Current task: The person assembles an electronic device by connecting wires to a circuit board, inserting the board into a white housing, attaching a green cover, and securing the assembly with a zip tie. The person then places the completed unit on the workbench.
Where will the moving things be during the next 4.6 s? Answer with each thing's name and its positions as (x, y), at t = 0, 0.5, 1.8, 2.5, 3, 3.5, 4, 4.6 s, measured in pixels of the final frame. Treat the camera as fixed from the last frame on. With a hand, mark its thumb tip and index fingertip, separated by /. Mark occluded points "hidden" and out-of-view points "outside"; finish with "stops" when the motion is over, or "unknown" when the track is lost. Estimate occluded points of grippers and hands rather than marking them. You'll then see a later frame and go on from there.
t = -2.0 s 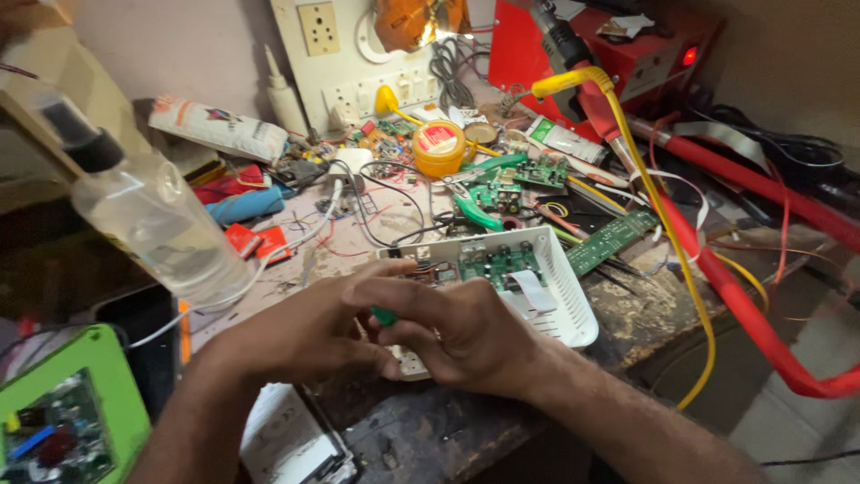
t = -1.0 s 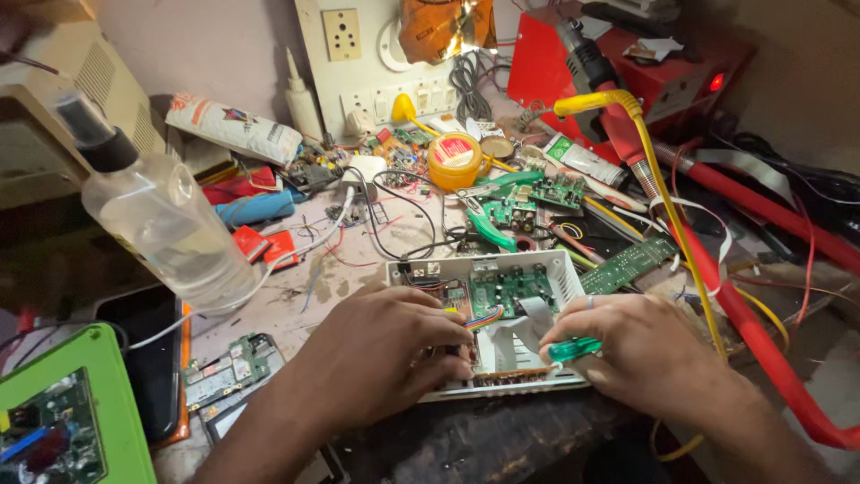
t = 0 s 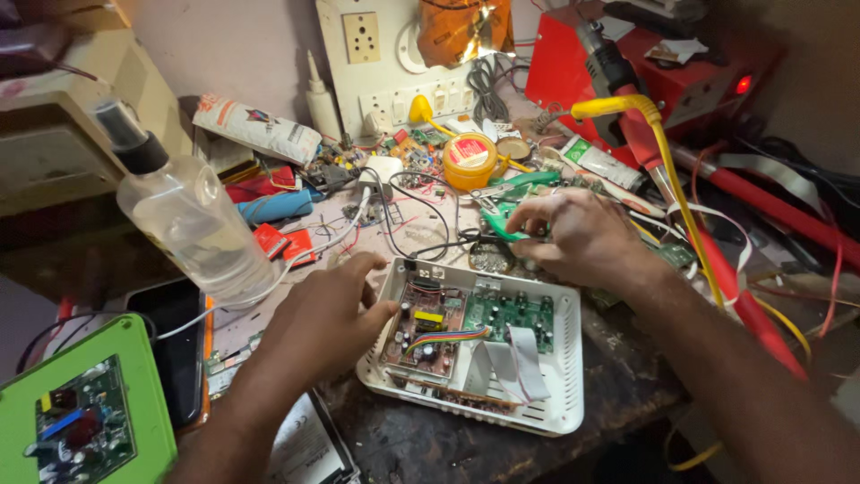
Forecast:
white housing with circuit boards: (473, 347) (486, 348) (484, 344) (459, 354) (425, 370) (429, 373) stops
black power cord with plug: (414, 222) (414, 222) (414, 222) (444, 238) (415, 228) (422, 234) (422, 236) (417, 216)
left hand: (395, 307)/(381, 269) (471, 353)/(465, 334) (475, 387)/(478, 343) (400, 327)/(363, 298) (366, 283)/(385, 255) (395, 284)/(401, 269) (406, 316)/(416, 303) (424, 316)/(386, 264)
right hand: (514, 253)/(512, 232) (563, 371)/(513, 338) (542, 393)/(526, 349) (507, 255)/(502, 241) (443, 263)/(433, 254) (439, 260)/(431, 250) (451, 247)/(443, 234) (441, 303)/(428, 270)

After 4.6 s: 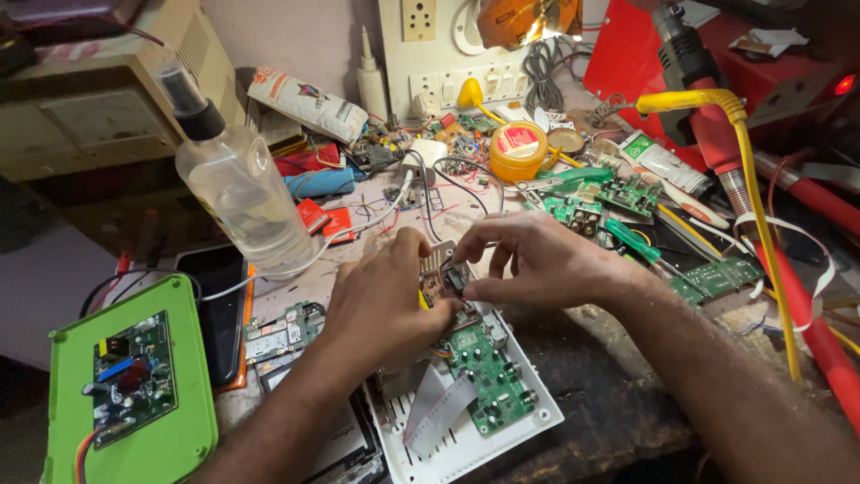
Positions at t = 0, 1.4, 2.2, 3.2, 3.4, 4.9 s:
green-handled wire cutters: (548, 188) (543, 204) (440, 153) (596, 174) stops
small green circuit board with metal ports: (576, 215) (576, 215) (576, 215) (548, 207) (561, 181) hidden
black power cord with plug: (454, 202) (454, 202) (454, 202) (454, 202) (454, 202) (483, 231)
left hand: (454, 305)/(421, 250) (456, 304)/(424, 272) (473, 314)/(444, 266) (445, 280)/(421, 254) (445, 280)/(422, 258) (403, 267)/(412, 257)
right hand: (472, 294)/(462, 259) (528, 226)/(537, 195) (453, 215)/(442, 210) (569, 216)/(568, 197) (574, 192)/(580, 178) (513, 226)/(516, 218)

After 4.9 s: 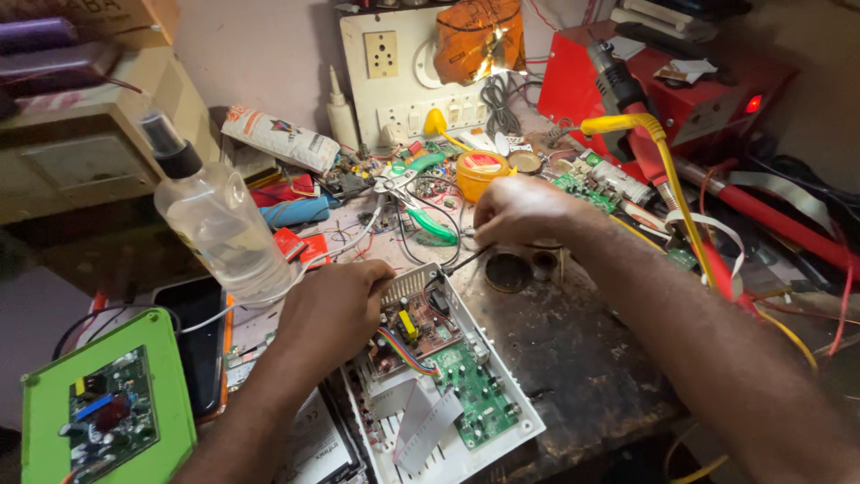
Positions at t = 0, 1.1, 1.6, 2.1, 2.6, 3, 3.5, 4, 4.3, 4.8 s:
green-handled screwdriver: hidden (587, 233) (628, 235) stops
black power cord with plug: (457, 249) (444, 228) (444, 228) (406, 195) (421, 159) (403, 174) (339, 200) (389, 191) (392, 207) (393, 208)
left hand: (381, 289)/(389, 278) (382, 289)/(394, 280) (380, 292)/(391, 288) (384, 296)/(390, 294) (388, 293)/(401, 286) (394, 246)/(393, 246) (373, 227)/(395, 219) (384, 239)/(403, 232) (397, 241)/(391, 220) (384, 238)/(393, 235)
right hand: (485, 243)/(487, 235) (584, 246)/(591, 224) (501, 234)/(513, 214) (401, 214)/(423, 206) (423, 194)/(426, 165) (433, 207)/(414, 170) (422, 259)/(407, 250) (401, 212)/(385, 193) (406, 200)/(399, 201) (407, 192)/(401, 209)

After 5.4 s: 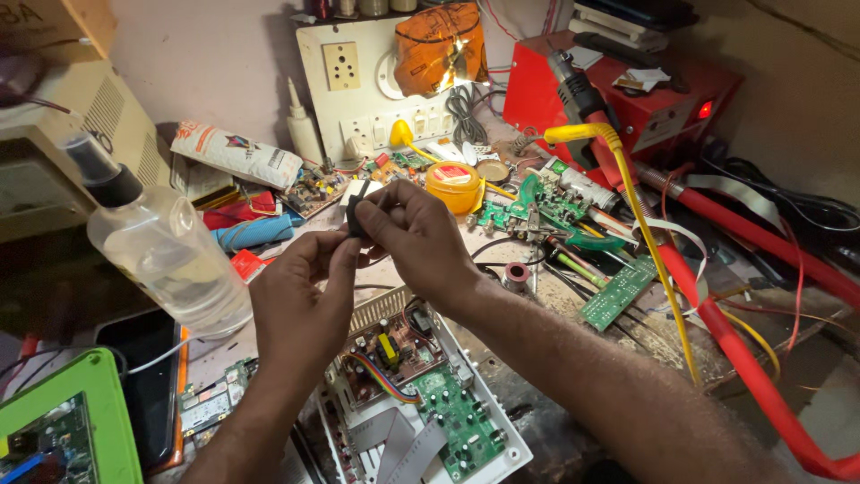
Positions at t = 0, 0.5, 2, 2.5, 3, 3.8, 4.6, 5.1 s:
black power cord with plug: (357, 215) (362, 216) (401, 251) (398, 257) (402, 263) (418, 269) (414, 255) (413, 257)
left hand: (352, 247)/(347, 247) (357, 260)/(367, 239) (385, 279)/(393, 276) (393, 275)/(403, 294) (413, 290)/(412, 285) (404, 285)/(404, 308) (389, 277)/(402, 278) (387, 281)/(401, 284)
right hand: (363, 208)/(365, 214) (375, 210)/(368, 207) (419, 241)/(409, 236) (422, 239)/(403, 242) (404, 261)/(406, 255) (424, 268)/(396, 249) (437, 258)/(404, 231) (435, 243)/(406, 235)

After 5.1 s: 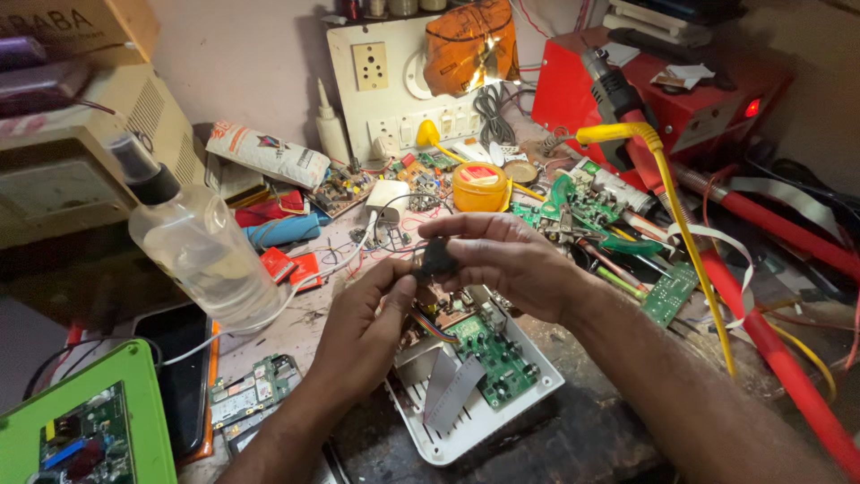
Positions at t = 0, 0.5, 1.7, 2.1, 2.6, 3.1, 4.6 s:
black power cord with plug: (437, 258) (441, 273) (432, 267) (440, 252) (435, 253) (435, 257) (438, 240)
left hand: (411, 281)/(424, 285) (417, 281)/(435, 304) (422, 286)/(417, 272) (423, 289)/(410, 275) (423, 275)/(413, 270) (421, 280)/(416, 280) (422, 271)/(419, 271)
right hand: (460, 245)/(430, 236) (448, 252)/(418, 256) (452, 254)/(420, 256) (450, 274)/(436, 222) (440, 274)/(431, 229) (444, 270)/(431, 224) (436, 254)/(441, 231)

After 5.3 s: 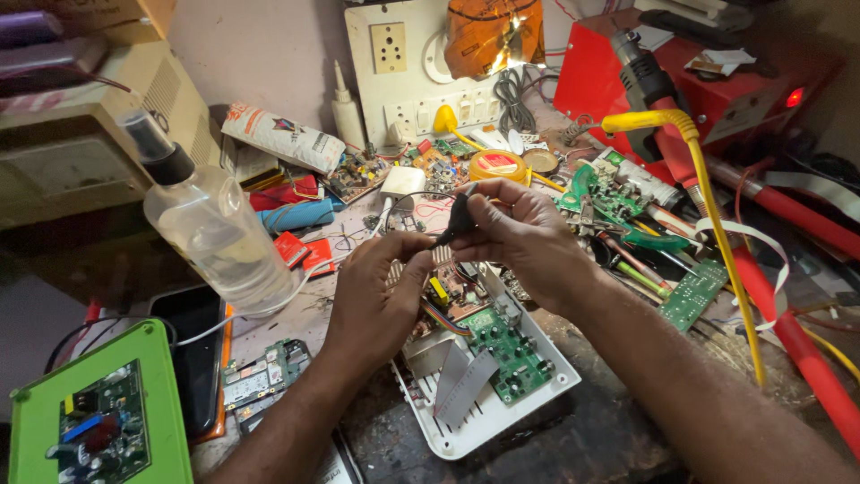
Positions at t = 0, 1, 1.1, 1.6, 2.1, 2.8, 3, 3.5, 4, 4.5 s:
black power cord with plug: (460, 218) (448, 224) (447, 224) (442, 222) (433, 229) (437, 224) (450, 216) (539, 164) (552, 157) (505, 230)
left hand: (430, 256)/(428, 241) (428, 256)/(430, 254) (426, 257)/(428, 253) (428, 253)/(426, 255) (422, 256)/(422, 258) (425, 256)/(420, 233) (408, 256)/(406, 223) (407, 269)/(389, 236) (379, 269)/(391, 249) (439, 301)/(451, 270)
right hand: (481, 198)/(462, 199) (472, 216)/(460, 211) (470, 218)/(460, 212) (466, 216)/(454, 206) (452, 229)/(445, 217) (451, 226)/(445, 210) (463, 213)/(458, 198) (551, 161)/(554, 149) (524, 165)/(564, 144) (487, 221)/(530, 210)

